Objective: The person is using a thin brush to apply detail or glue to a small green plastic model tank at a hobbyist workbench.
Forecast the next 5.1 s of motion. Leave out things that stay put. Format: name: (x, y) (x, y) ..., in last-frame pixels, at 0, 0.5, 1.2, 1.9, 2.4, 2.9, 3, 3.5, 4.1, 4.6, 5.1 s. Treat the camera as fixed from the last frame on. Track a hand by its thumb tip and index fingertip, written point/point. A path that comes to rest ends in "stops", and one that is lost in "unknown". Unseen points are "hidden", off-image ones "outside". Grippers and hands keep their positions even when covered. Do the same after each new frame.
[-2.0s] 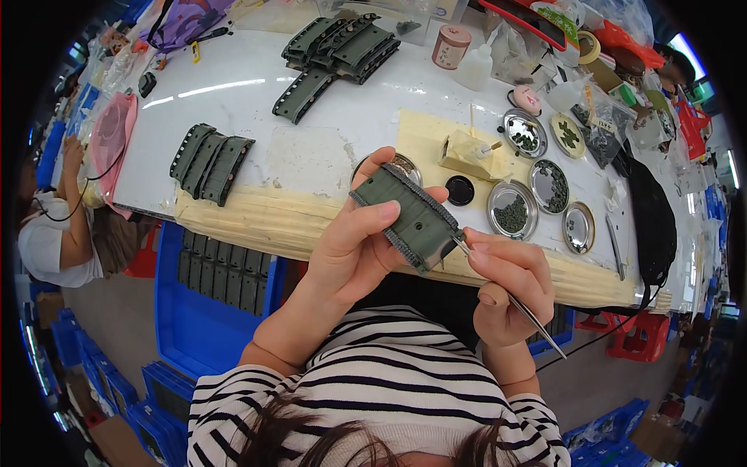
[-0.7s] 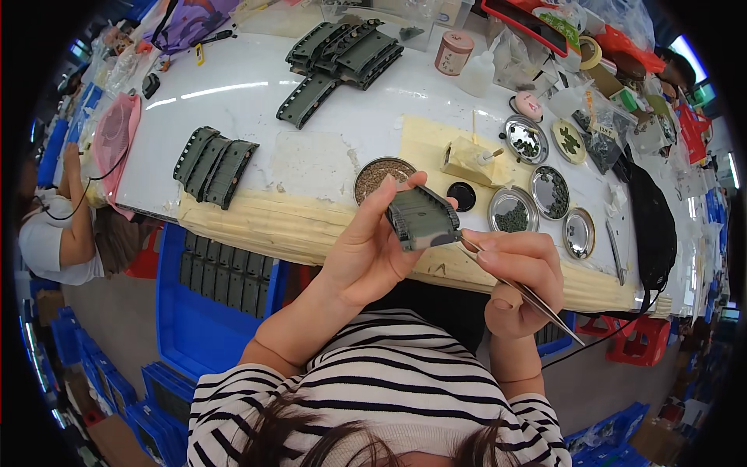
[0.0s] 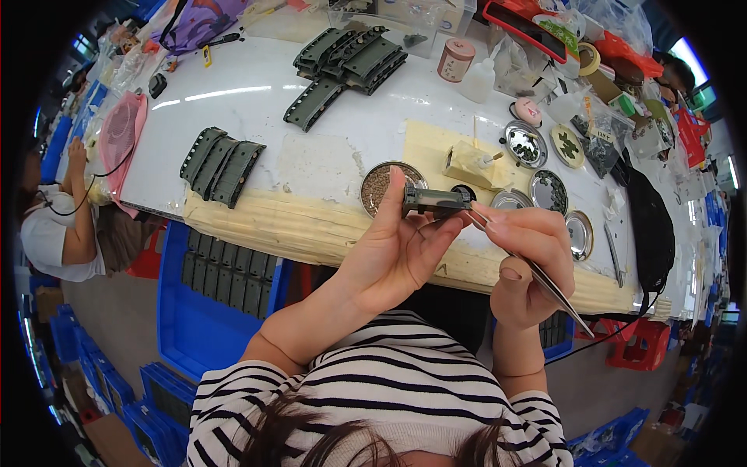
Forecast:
green model tank hull: (437, 202) (438, 231) (440, 256) (438, 244) (441, 245) (424, 262) (421, 262) (426, 256) (422, 245) (429, 245) (433, 256)
metal tweezers: (532, 270) (550, 254) (555, 227) (542, 223) (526, 220) (525, 188) (517, 191) (571, 201) (547, 207) (576, 255) (565, 211)
thin glue applicator brush: (494, 158) (494, 158) (494, 158) (494, 188) (488, 193) (495, 155) stops
left hand: (377, 171)/(443, 201) (372, 194)/(427, 207) (404, 230)/(471, 247) (404, 212)/(463, 224) (408, 220)/(468, 225) (424, 271)/(453, 231) (430, 288)/(453, 240) (424, 253)/(440, 224) (427, 249)/(433, 221) (433, 259)/(435, 221) (435, 271)/(440, 240)
right hand: (481, 258)/(492, 226) (514, 270)/(519, 231) (518, 193)/(525, 179) (501, 184)/(514, 175) (486, 191)/(499, 183) (503, 154)/(513, 146) (500, 160)/(509, 146) (563, 198)/(568, 195) (558, 203)/(557, 188) (548, 216)/(548, 207) (560, 195)/(561, 187)

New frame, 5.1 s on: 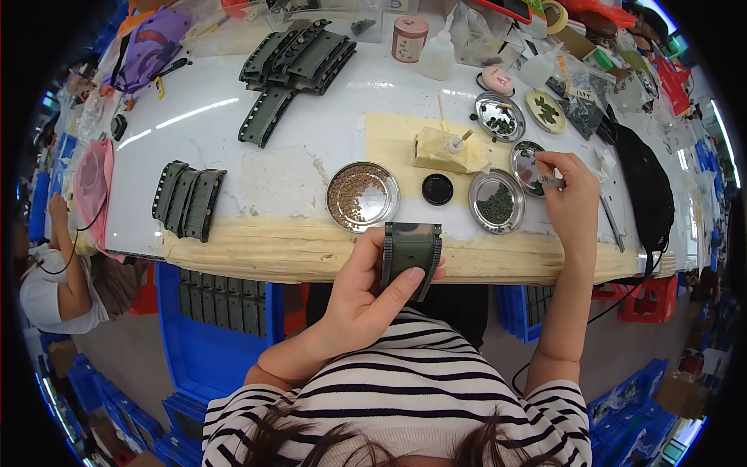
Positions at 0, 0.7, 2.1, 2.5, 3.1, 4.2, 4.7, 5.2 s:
green model tank hull: (411, 259) (411, 283) (408, 283) (405, 280) (405, 278) (402, 263) stops
metal tweezers: (552, 182) (520, 261) (509, 258) (508, 264) (504, 267) (509, 302) (485, 315) (499, 299)
left hand: (415, 275)/(417, 240) (416, 289)/(428, 267) (417, 288)/(427, 266) (415, 288)/(423, 261) (414, 284)/(422, 260) (409, 276)/(408, 247) stops
right hand: (544, 166)/(544, 157) (484, 281)/(486, 256) (471, 274)/(473, 262) (477, 274)/(469, 259) (466, 270)/(467, 255) (455, 294)/(472, 267) (430, 300)/(446, 275) (449, 290)/(459, 262)

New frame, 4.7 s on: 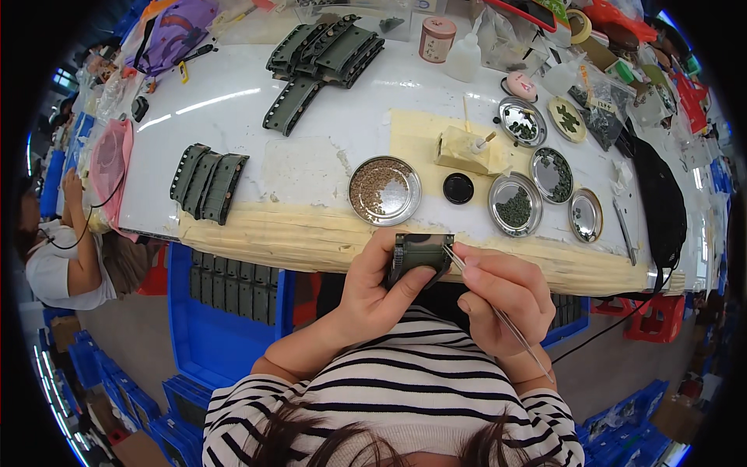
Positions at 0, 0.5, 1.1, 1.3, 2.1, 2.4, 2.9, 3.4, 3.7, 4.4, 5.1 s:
green model tank hull: (420, 259) (418, 258) (408, 251) (409, 251) (402, 260) (372, 271) (361, 311) (362, 308) (362, 308) (428, 258) (430, 255)
metal tweezers: (500, 313) (514, 298) (541, 275) (543, 274) (570, 169) (564, 165) (576, 169) (595, 190) (600, 204) (517, 289) (479, 299)
left hand: (427, 274)/(425, 243) (423, 272)/(425, 243) (415, 243)/(417, 219) (417, 244)/(418, 227) (398, 243)/(417, 227) (358, 244)/(387, 259) (354, 296)/(356, 340) (355, 297)/(358, 339) (356, 296)/(359, 340) (433, 267)/(438, 232) (435, 268)/(440, 226)
right hand: (446, 295)/(465, 270) (466, 286)/(478, 259) (519, 260)/(509, 241) (523, 256)/(511, 241) (552, 166)/(553, 161) (552, 167)/(559, 167) (570, 166)/(569, 159) (592, 190)/(578, 158) (579, 185)/(579, 174) (473, 241)/(475, 226) (467, 237)/(464, 218)

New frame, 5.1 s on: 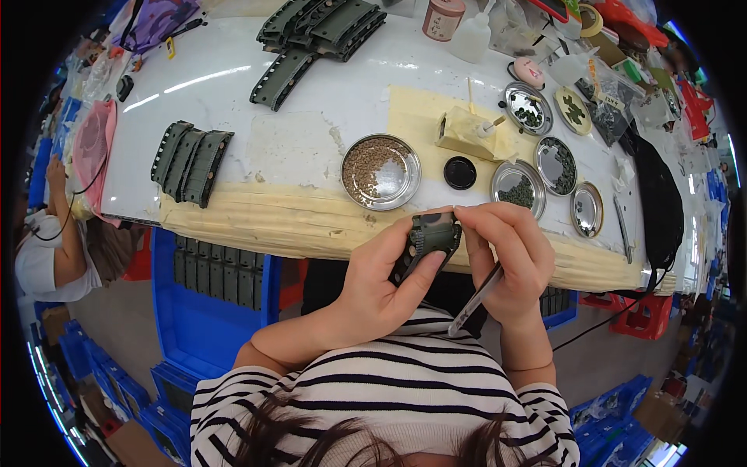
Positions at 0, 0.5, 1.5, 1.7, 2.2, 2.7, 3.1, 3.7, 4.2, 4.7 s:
metal tweezers: (481, 294) (508, 262) (519, 273) (529, 271) (502, 300) (601, 207) (595, 221) (576, 255) (538, 283) (495, 292)
left hand: (433, 258)/(441, 213) (431, 255)/(440, 221) (436, 258)/(444, 225) (432, 257)/(442, 222) (434, 261)/(443, 221) (427, 256)/(436, 222) (426, 253)/(434, 221) (427, 250)/(431, 211) (430, 257)/(435, 207) (441, 275)/(448, 199)
right hand: (469, 227)/(468, 207) (468, 228)/(451, 204) (467, 232)/(463, 219) (472, 228)/(470, 216) (466, 242)/(468, 219) (582, 202)/(586, 200) (594, 197)/(599, 196) (520, 229)/(533, 217) (463, 241)/(466, 227) (455, 234)/(463, 219)

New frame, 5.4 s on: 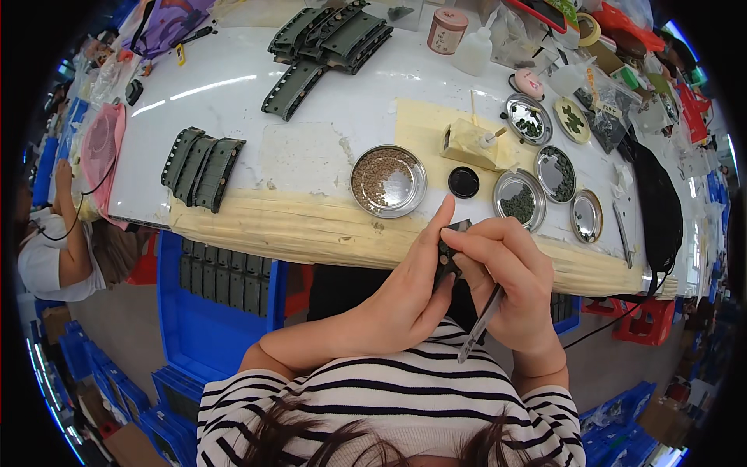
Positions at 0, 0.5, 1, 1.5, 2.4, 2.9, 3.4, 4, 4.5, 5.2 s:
green model tank hull: (449, 253) (450, 251) (444, 261) (435, 249) (429, 264) (418, 231) (420, 235) (424, 244) (426, 233) (433, 216)
metal tweezers: (483, 318) (506, 305) (471, 316) (567, 272) (566, 249) (528, 158) (601, 228) (574, 213) (572, 181) (515, 175)
thin glue applicator brush: (497, 134) (497, 134) (497, 134) (497, 134) (497, 134) (496, 133) (505, 167) (488, 174) (513, 135) (523, 150)
left hand: (445, 282)/(447, 203) (443, 282)/(449, 202) (445, 279)/(451, 202) (434, 269)/(452, 212) (394, 228)/(454, 232) (367, 176)/(446, 187) (395, 179)/(450, 189) (402, 186)/(458, 198) (396, 180)/(456, 178) (431, 235)/(429, 204)
right hand: (469, 260)/(455, 232) (458, 254)/(459, 232) (464, 261)/(459, 234) (520, 215)/(526, 212) (519, 202)/(522, 196) (509, 143)/(509, 125) (541, 156)/(537, 150) (515, 161)/(497, 164) (526, 131)/(528, 127) (501, 145)/(506, 137)

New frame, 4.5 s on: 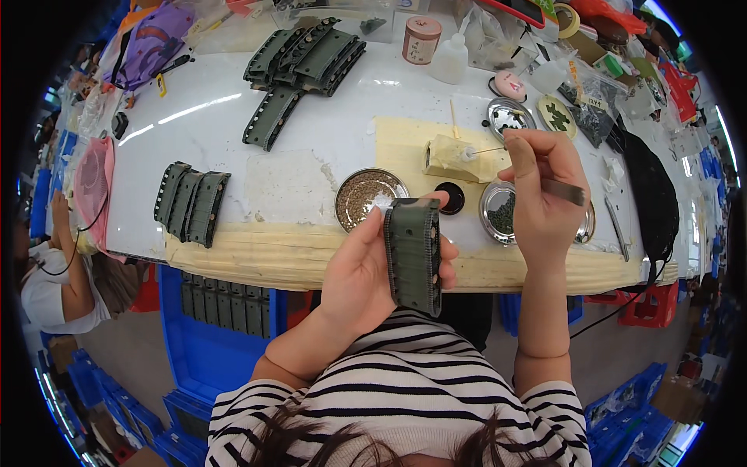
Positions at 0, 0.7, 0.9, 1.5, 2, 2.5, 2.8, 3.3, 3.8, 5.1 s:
green model tank hull: (413, 255) (417, 239) (409, 257) (414, 263) (412, 262) (422, 251) (422, 262) (429, 272) (237, 223) (219, 204)
green model tank hull: (270, 119) (270, 119) (270, 119) (270, 119) (270, 119) (270, 119) (270, 119) (270, 119) (270, 119) (337, 235)
metal tweezers: (558, 189) (500, 186) (581, 245) (558, 240) (566, 232) (499, 174) (504, 179) (531, 305) (554, 295) (509, 324)
thin glue applicator brush: (494, 148) (503, 166) (506, 172) (472, 228) (473, 226) (479, 149) stops
left hand: (379, 205)/(440, 196) (416, 259)/(413, 226) (432, 268)/(422, 229) (442, 274)/(428, 235) (442, 274)/(425, 232) (387, 229)/(434, 211) (372, 222)/(443, 227) (391, 239)/(450, 240) (270, 229)/(239, 202) (311, 272)/(276, 253)
right hand: (507, 142)/(509, 137) (483, 157)/(487, 149) (521, 164)/(528, 161) (487, 204)/(482, 212) (495, 200)/(489, 201) (487, 140)/(493, 140) (488, 148)/(485, 133) (480, 252)/(484, 232) (505, 243)/(508, 227) (444, 317)/(465, 234)

